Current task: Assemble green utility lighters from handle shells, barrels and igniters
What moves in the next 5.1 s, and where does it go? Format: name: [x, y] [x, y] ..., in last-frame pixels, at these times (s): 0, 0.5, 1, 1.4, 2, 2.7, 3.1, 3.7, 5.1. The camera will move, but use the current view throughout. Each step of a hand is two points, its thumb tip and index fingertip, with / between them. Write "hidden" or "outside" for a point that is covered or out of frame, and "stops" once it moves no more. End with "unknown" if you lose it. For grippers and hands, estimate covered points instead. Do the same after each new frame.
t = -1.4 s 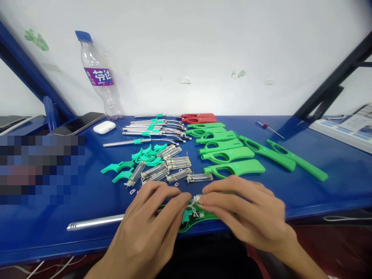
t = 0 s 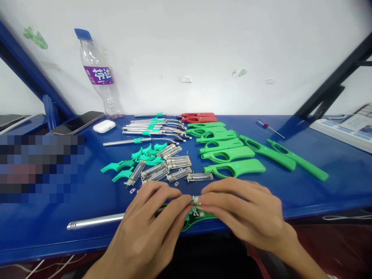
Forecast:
left hand: [183, 204]/[195, 205] [180, 201]/[191, 198] [177, 202]/[190, 201] [173, 203]/[189, 202] [171, 203]/[191, 202] [173, 200]/[190, 200] [176, 197]/[187, 199] [177, 200]/[186, 203] [176, 201]/[186, 204]
right hand: [206, 204]/[201, 204] [208, 200]/[200, 202] [214, 203]/[200, 207] [216, 204]/[201, 210] [214, 204]/[196, 206] [208, 202]/[198, 203] [209, 197]/[198, 197] [207, 203]/[202, 205] [206, 205]/[204, 210]

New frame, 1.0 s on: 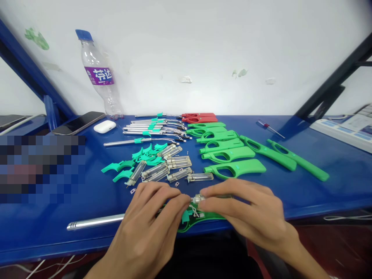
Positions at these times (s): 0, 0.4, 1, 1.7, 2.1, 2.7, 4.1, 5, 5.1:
clear fuel tank: [201, 199] [202, 201] [199, 202] [198, 199] [198, 195] [199, 198] [202, 200] [208, 197] [210, 199]
left hand: [177, 202]/[190, 201] [174, 202]/[190, 202] [172, 203]/[191, 202] [174, 200]/[191, 200] [177, 196]/[187, 199] [177, 200]/[187, 203] [176, 201]/[187, 204] [173, 204]/[184, 195] [179, 209]/[186, 198]
right hand: [215, 202]/[200, 207] [216, 203]/[201, 210] [214, 204]/[197, 206] [208, 202]/[198, 203] [210, 197]/[199, 197] [207, 203]/[202, 205] [207, 205]/[204, 210] [204, 200]/[202, 194] [206, 203]/[203, 196]

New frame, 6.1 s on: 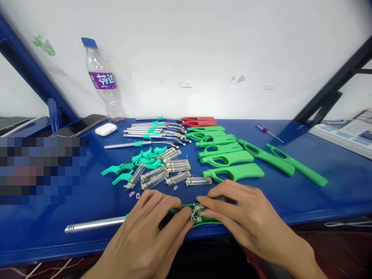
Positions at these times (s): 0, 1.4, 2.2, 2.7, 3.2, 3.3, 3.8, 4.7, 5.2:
green lighter body with metal barrel: [189, 215] [195, 217] [186, 216] [179, 217] [163, 214] [165, 213] [171, 213] [175, 214] [181, 217]
clear fuel tank: [203, 208] [214, 208] [214, 208] [214, 208] hidden hidden hidden hidden hidden
green handle shell half: [298, 165] [298, 165] hidden hidden [195, 216] [192, 219] [191, 219] [193, 218] [198, 224]
left hand: [183, 216]/[193, 214] [192, 224]/[198, 216] [172, 220]/[185, 209] unknown
right hand: [206, 211]/[195, 202] [282, 153]/[277, 152] unknown

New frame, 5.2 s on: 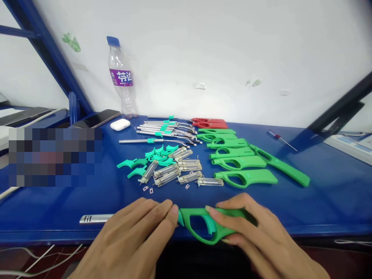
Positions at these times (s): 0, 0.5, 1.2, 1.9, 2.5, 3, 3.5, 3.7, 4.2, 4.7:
green lighter body with metal barrel: [184, 217] [192, 208] [188, 209] [187, 208] [194, 216] [197, 204] [199, 206] [199, 203] [201, 200] [204, 200]
green handle shell half: [219, 222] [222, 213] [226, 210] [221, 211] [212, 216] [215, 205] [215, 209] [213, 206] [211, 206] [210, 205]
small screwdriver with red collar: [280, 139] [280, 139] [280, 139] [280, 139] [280, 139] [280, 139] [269, 134] [267, 132] [249, 145] [218, 165]
left hand: [149, 226]/[176, 216] [161, 208]/[184, 209] [176, 215]/[188, 196] [186, 217]/[188, 195] [191, 223]/[198, 205] [182, 216]/[200, 199] [190, 223]/[200, 201] [188, 222]/[201, 195] [188, 226]/[198, 200] [187, 225]/[197, 200]
right hand: [232, 230]/[209, 211] [235, 221]/[212, 211] [235, 210]/[228, 204] [229, 220]/[218, 210] [219, 223]/[208, 209] [256, 212]/[236, 204] unknown

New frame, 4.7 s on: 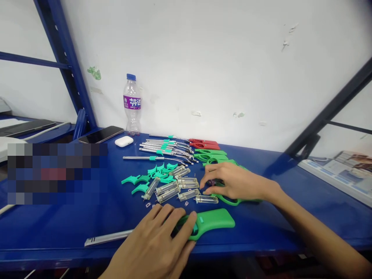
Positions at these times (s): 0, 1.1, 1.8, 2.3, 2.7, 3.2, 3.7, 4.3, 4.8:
green lighter body with metal barrel: [199, 223] [195, 226] [197, 221] [196, 222] [197, 222] [196, 222] [192, 218] stops
small screwdriver with red collar: [214, 184] [220, 181] [227, 186] [226, 186] [223, 185] [227, 182] [239, 187] [238, 190] [253, 168]
left hand: [190, 239]/[197, 215] [189, 234]/[192, 209] [186, 231]/[190, 207] [190, 232]/[192, 208] [191, 232]/[192, 208] [189, 232]/[191, 207] [182, 229]/[187, 205] stops
right hand: [204, 193]/[201, 190] [205, 186]/[206, 189] [216, 192]/[210, 195] [213, 196]/[210, 196] [211, 192]/[211, 195] [212, 192]/[211, 194] [219, 204]/[220, 206] [222, 211]/[219, 207] [255, 165]/[247, 155]

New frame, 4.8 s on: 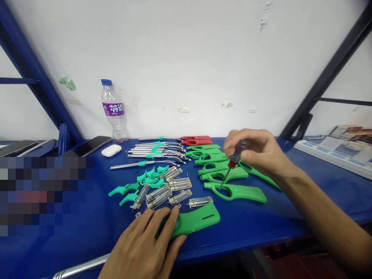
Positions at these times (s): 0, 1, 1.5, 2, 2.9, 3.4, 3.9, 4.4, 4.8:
small screwdriver with red collar: [232, 164] [224, 180] [219, 176] [213, 172] [230, 188] [227, 187] [225, 183] stops
right hand: [236, 160]/[227, 150] [226, 178]/[219, 167] [211, 176]/[213, 167] [208, 162]/[197, 158] [232, 181]/[223, 181] [235, 181]/[224, 179] [227, 176]/[217, 174] [230, 170]/[208, 172] [223, 169]/[209, 172]

